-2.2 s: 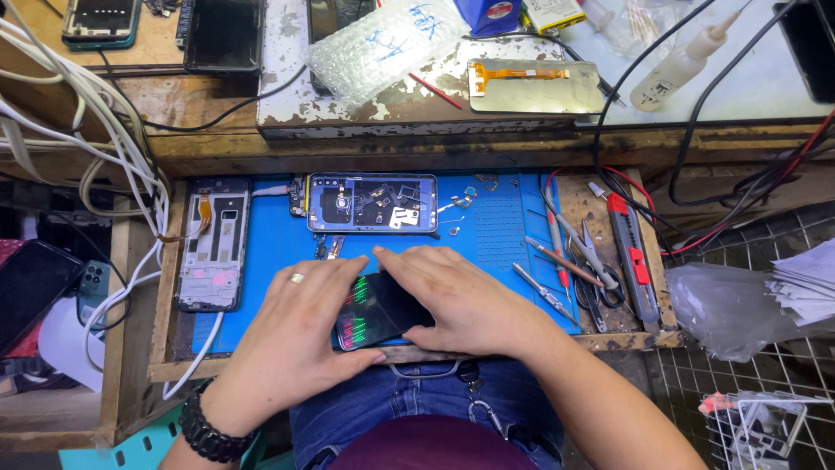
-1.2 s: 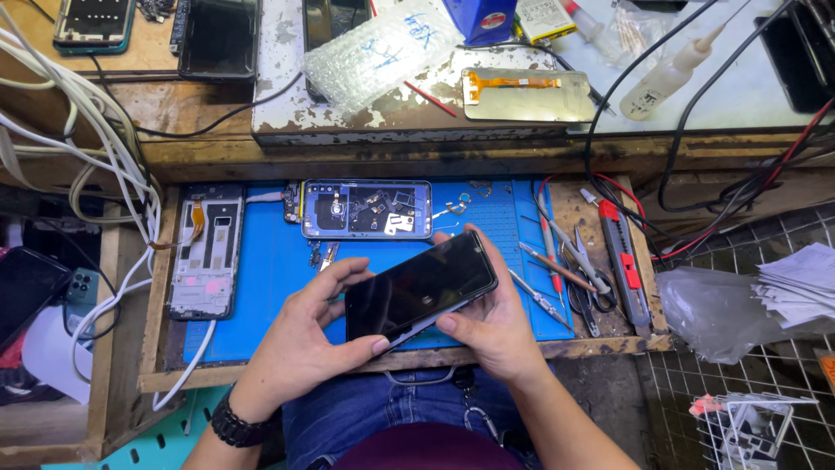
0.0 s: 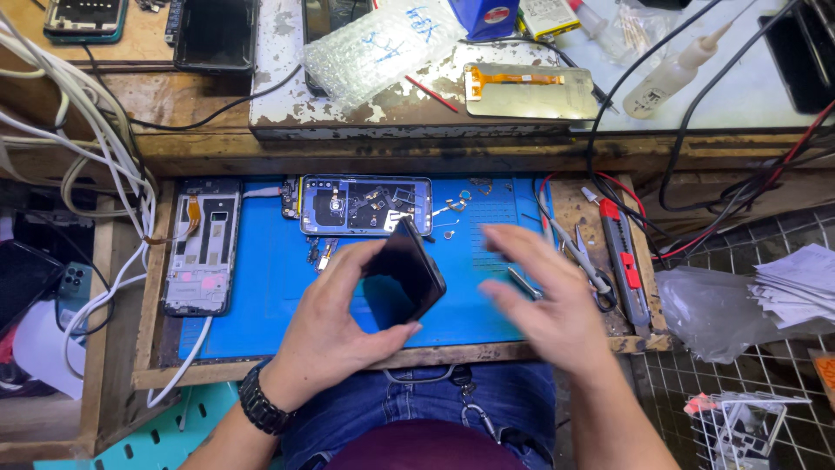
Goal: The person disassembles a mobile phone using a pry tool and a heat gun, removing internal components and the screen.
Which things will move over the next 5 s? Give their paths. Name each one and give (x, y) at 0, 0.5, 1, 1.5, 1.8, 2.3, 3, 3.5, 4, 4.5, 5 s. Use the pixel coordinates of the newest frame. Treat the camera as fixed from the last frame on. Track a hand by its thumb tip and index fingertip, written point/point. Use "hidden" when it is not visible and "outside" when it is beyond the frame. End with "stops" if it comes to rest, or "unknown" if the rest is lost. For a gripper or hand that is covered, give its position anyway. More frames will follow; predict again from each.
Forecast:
black phone screen with frame: (401, 278) (384, 257) (387, 251) (394, 251) (399, 252) (402, 254) (402, 253) (400, 254) (403, 255) (405, 259) (424, 286)
brown-handled pry tool: hidden hidden (486, 332) (466, 325) (480, 320) (468, 314) (464, 308) (463, 311) (471, 313) (501, 295) (474, 311)
left hand: (415, 327)/(391, 242) (405, 305)/(364, 234) (411, 297)/(356, 228) (418, 299)/(361, 238) (422, 295)/(366, 237) (424, 294)/(366, 241) (425, 297)/(367, 243) (423, 299)/(368, 242) (423, 301)/(371, 241) (423, 303)/(372, 243) (423, 343)/(412, 256)
right hand: (485, 291)/(489, 229) (553, 256)/(550, 234) (468, 298)/(476, 279) (443, 288)/(456, 269) (449, 270)/(468, 264) (441, 256)/(455, 251) (442, 249)/(454, 240) (437, 256)/(449, 247) (442, 255)/(459, 248) (474, 254)/(488, 242) (435, 346)/(425, 239)

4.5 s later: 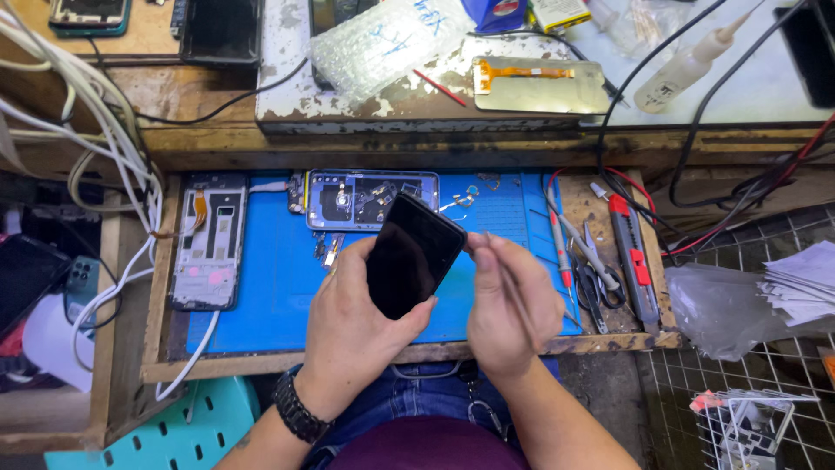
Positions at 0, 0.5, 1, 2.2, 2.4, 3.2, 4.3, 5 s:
black phone screen with frame: (414, 256) (433, 283) (431, 280) (429, 284) (430, 286) (435, 289) (400, 286) (398, 288)
brown-handled pry tool: (514, 294) (485, 310) (486, 305) (487, 308) (488, 313) (499, 316) (606, 273) (605, 266)
left hand: (431, 301)/(381, 239) (431, 341)/(421, 253) (430, 339)/(418, 246) (426, 343)/(416, 245) (427, 343)/(415, 249) (428, 344)/(410, 256) (381, 328)/(384, 246) (386, 330)/(393, 255)
right hand: (485, 251)/(499, 240) (443, 343)/(434, 236) (442, 336)/(433, 231) (442, 337)/(429, 236) (441, 339)/(433, 237) (443, 345)/(440, 234) (589, 262)/(595, 223) (601, 259)/(586, 232)

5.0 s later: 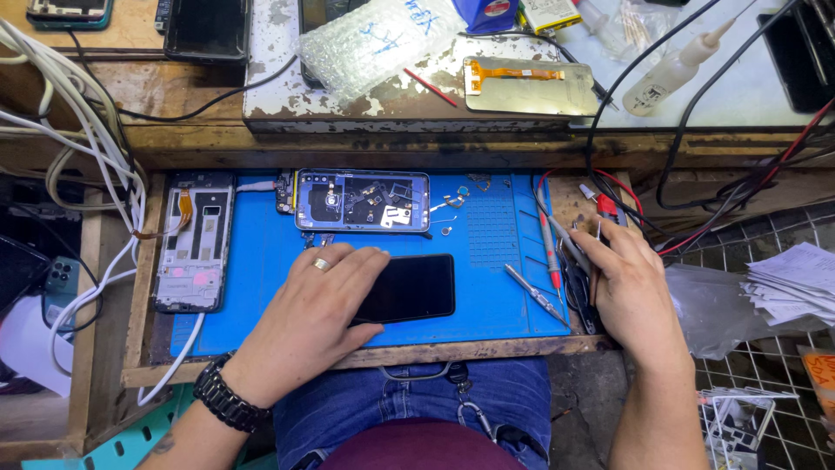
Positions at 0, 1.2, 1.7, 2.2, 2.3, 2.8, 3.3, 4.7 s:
brown-handled pry tool: (595, 265) (592, 267) (594, 266) (593, 268) (590, 266) (579, 284) (510, 289) (502, 287)
left hand: (378, 331)/(385, 255) (368, 313)/(393, 288) (375, 316)/(394, 296) (373, 320)/(394, 299) (373, 321)/(394, 300) (375, 320)/(394, 299) (375, 320)/(396, 299) (374, 322)/(389, 308)
right hand: (590, 259)/(577, 232) (595, 257)/(579, 228) (601, 261)/(585, 230) (595, 262)/(585, 240) (599, 264)/(588, 243) (538, 282)/(550, 265) (476, 291)/(479, 277) (469, 289)/(467, 276)

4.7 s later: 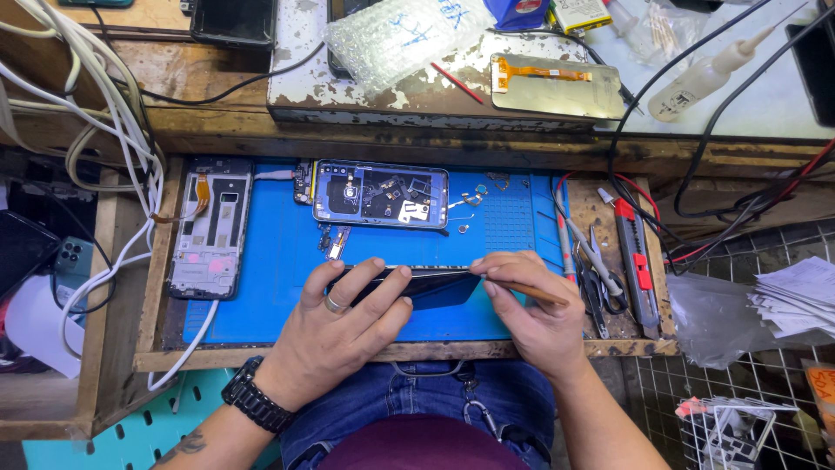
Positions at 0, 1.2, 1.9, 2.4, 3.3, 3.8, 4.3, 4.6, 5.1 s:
black phone screen with frame: (410, 285) (409, 284) (410, 284) (411, 286) (410, 285) (422, 285) (428, 286) (422, 288) (418, 287)
brown-handled pry tool: (521, 287) (518, 285) (525, 270) (537, 275) (522, 276) (540, 274) (520, 285) (514, 288) (509, 290)
left hand: (391, 317)/(407, 303) (389, 317)/(401, 305) (391, 317)/(400, 308) (385, 316)/(399, 308) (390, 314)/(399, 308) (398, 323)/(387, 282) (410, 337)/(389, 273) (405, 341)/(384, 276) (405, 342)/(377, 280)
right hand: (486, 287)/(487, 275) (486, 284)/(486, 272) (489, 277)/(490, 264) (502, 280)/(506, 267) (487, 282)/(489, 268) (512, 282)/(504, 255) (457, 337)/(474, 234) (445, 340)/(459, 230) (441, 337)/(453, 230)

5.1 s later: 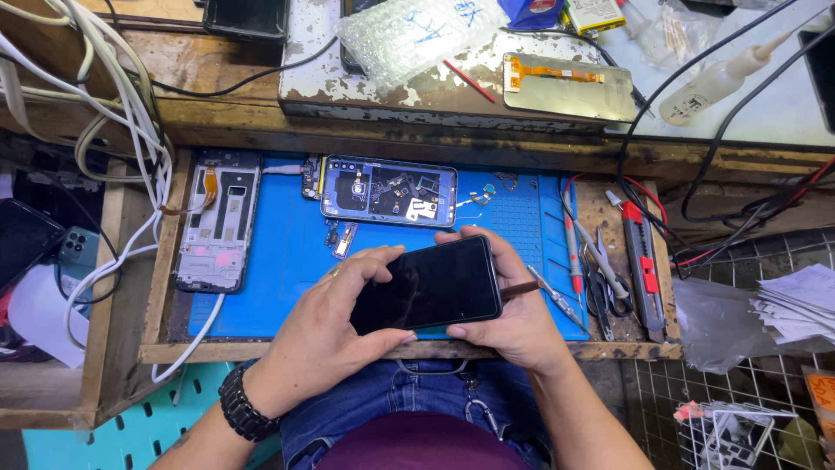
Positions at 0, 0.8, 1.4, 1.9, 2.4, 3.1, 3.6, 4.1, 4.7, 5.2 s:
brown-handled pry tool: (517, 290) (515, 291) (524, 300) (519, 296) (518, 296) (517, 297) (516, 304) (517, 298) (518, 303) (633, 267)
left hand: (411, 339)/(385, 276) (409, 339)/(386, 279) (411, 347)/(399, 270) (410, 341)/(397, 262) (411, 342)/(396, 259) (412, 341)/(392, 275) (406, 350)/(395, 265) (412, 342)/(395, 262) (405, 335)/(391, 271) (401, 324)/(399, 264)
right hand: (448, 335)/(461, 228) (446, 337)/(460, 232) (454, 347)/(463, 242) (446, 341)/(463, 236) (447, 342)/(461, 236) (447, 343)/(461, 237) (448, 350)/(460, 244) (448, 343)/(463, 235) (463, 339)/(493, 229) (638, 280)/(641, 260)

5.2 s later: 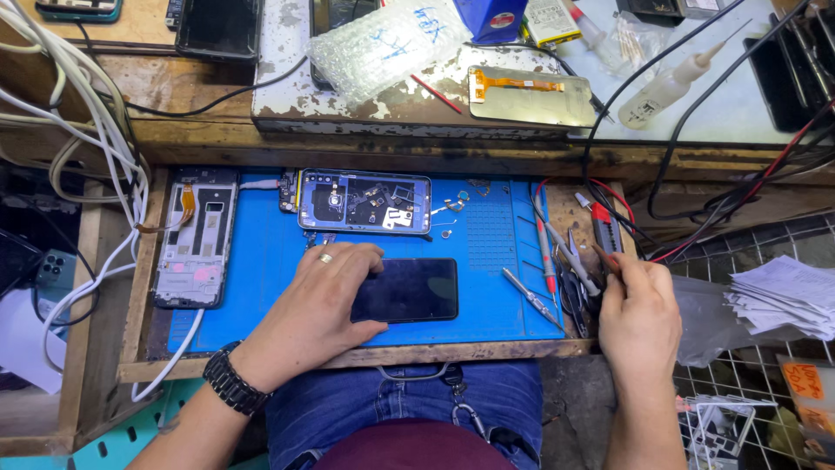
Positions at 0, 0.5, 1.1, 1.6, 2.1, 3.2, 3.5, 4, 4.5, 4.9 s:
black phone screen with frame: (397, 290) (394, 288) (394, 257) (407, 266) (398, 268) (378, 253) stops
brown-handled pry tool: (607, 262) (591, 258) (579, 260) (585, 265) stops
left hand: (384, 328)/(379, 269) (382, 326)/(375, 270) (356, 299)/(353, 240) (368, 311)/(368, 251) (350, 309)/(360, 253) (325, 285)/(375, 234) (333, 287)/(371, 245) stops
right hand: (614, 276)/(616, 256) (597, 273)/(605, 257) (580, 282)/(593, 262) (421, 307)/(422, 277) (425, 303)/(424, 279) (405, 301)/(409, 268) (395, 298)/(397, 258) (383, 324)/(388, 269) (382, 336)/(384, 289) (394, 319)/(393, 266)

